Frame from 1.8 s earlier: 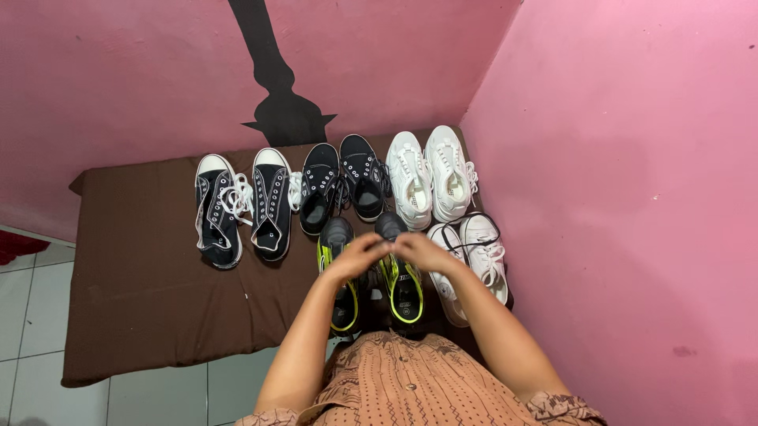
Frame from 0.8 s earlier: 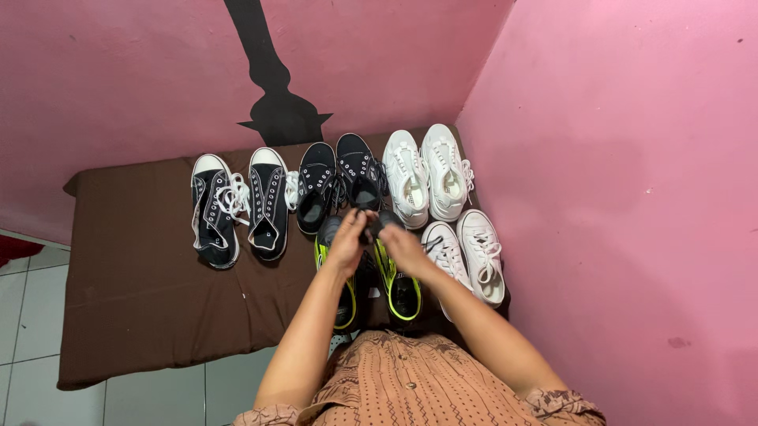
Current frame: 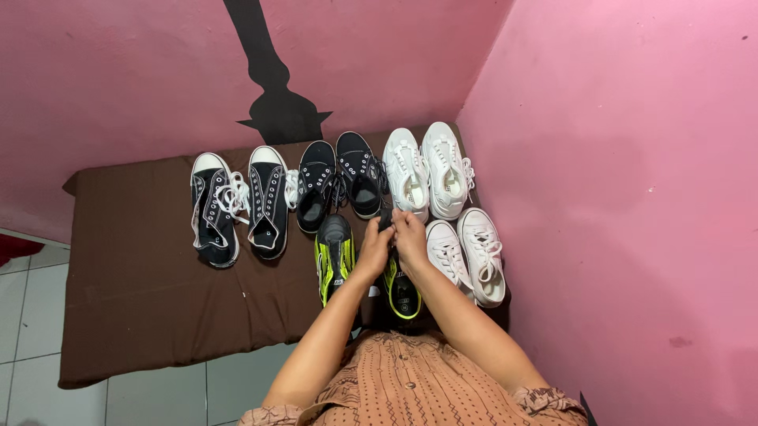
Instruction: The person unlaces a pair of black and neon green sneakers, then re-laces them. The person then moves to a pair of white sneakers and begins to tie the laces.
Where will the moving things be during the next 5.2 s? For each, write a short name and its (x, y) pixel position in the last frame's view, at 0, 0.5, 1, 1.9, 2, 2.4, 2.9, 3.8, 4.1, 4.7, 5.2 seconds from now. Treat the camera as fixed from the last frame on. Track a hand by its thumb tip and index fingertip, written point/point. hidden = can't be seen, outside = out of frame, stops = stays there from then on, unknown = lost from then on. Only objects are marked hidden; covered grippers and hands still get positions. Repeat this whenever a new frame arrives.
black shoelace: (387, 221) (391, 231) (413, 253) (405, 249) (415, 254) (403, 253) stops
white canvas sneaker: (448, 260) (448, 260) (448, 260) (448, 260) (448, 260) (450, 252) (449, 246) (469, 260) (470, 260) (472, 258) (479, 259)
white shoelace: (451, 260) (451, 260) (451, 260) (451, 260) (451, 260) (446, 260) (443, 252) (458, 258) (465, 255) (459, 253) (470, 249)
left hand: (389, 228)/(389, 218) (399, 242)/(400, 238) (391, 277)/(377, 236) (400, 269)/(394, 242) (409, 272)/(406, 248) (435, 283)/(432, 263) (437, 280)/(427, 264) (447, 275)/(442, 268) (446, 277)/(445, 267) (446, 272)/(439, 264) (451, 277)/(446, 265)
right hand: (395, 211)/(390, 220) (385, 233)/(390, 220) (413, 253)/(415, 245) (406, 258)/(407, 247) (425, 258)/(427, 248) (453, 283)/(456, 266) (440, 275)/(443, 264) (453, 280)/(456, 274) (465, 240)/(460, 237) (453, 273)/(457, 261) (474, 233)/(484, 216)

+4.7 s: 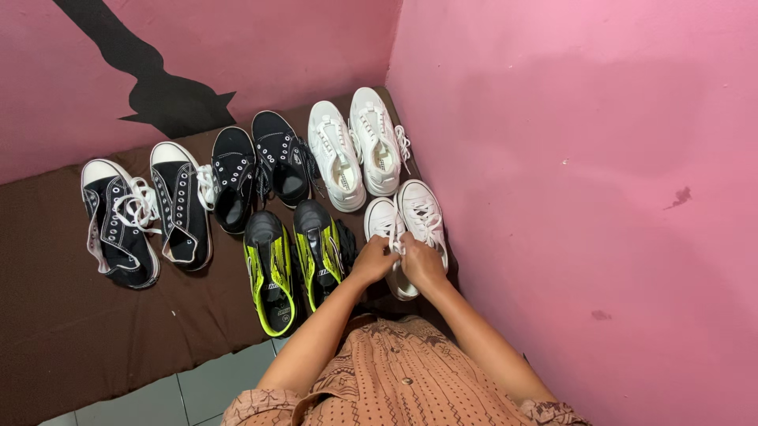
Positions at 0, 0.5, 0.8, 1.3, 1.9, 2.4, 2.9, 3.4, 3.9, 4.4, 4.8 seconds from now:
white shoelace: (393, 238) (396, 234) (389, 234) (392, 234) (394, 240) (394, 238) (367, 247) (390, 239) (395, 241) (390, 246) (388, 240)
left hand: (397, 255)/(391, 247) (402, 259)/(396, 247) (399, 260)/(395, 246) (398, 260)/(393, 247) (396, 261)/(394, 251) (402, 255)/(400, 246) (307, 202)/(295, 197) (400, 261)/(398, 239) (396, 258)/(395, 249) (390, 255)/(382, 254) (382, 246)/(382, 253)
right hand: (403, 255)/(406, 241) (415, 210)/(423, 191) (400, 244)/(401, 242) (405, 259)/(404, 247) (406, 255)/(404, 248) (406, 252)/(404, 246) (408, 245)/(407, 249) (409, 263)/(409, 234) (408, 257)/(409, 245) (405, 258)/(410, 246) (404, 255)/(408, 240)

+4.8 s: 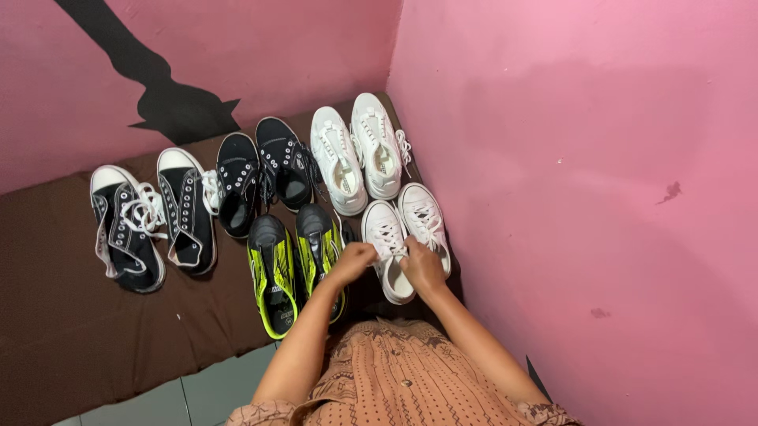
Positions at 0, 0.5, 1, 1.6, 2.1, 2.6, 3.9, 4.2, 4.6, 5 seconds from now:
left hand: (382, 250)/(383, 257) (371, 250)/(365, 256) (385, 250)/(389, 255) (389, 267)/(385, 249) stops
right hand: (405, 259)/(408, 244) (407, 258)/(413, 245) (405, 260)/(412, 247) (402, 260)/(399, 245) (402, 257)/(400, 249) (405, 248)/(403, 244) (412, 231)/(413, 228) (399, 258)/(394, 248) (419, 237)/(417, 234) (399, 261)/(396, 258)

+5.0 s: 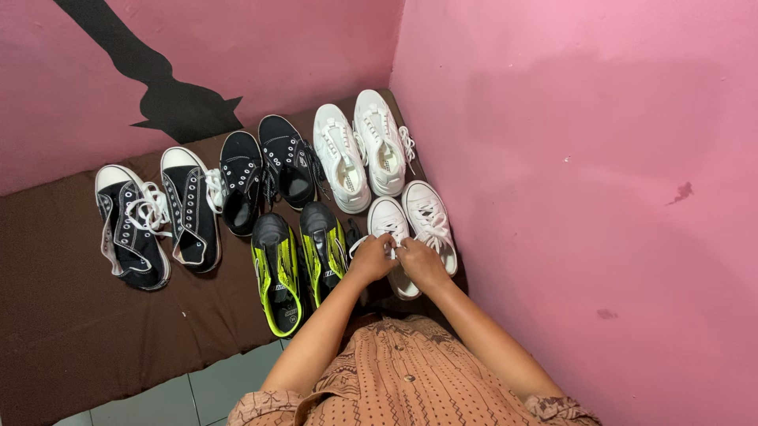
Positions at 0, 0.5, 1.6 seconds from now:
left hand: (396, 263)/(392, 245) (399, 261)/(393, 242) (397, 239)/(394, 235)
right hand: (404, 257)/(401, 254) (433, 231)/(441, 215) (414, 248)/(415, 233)

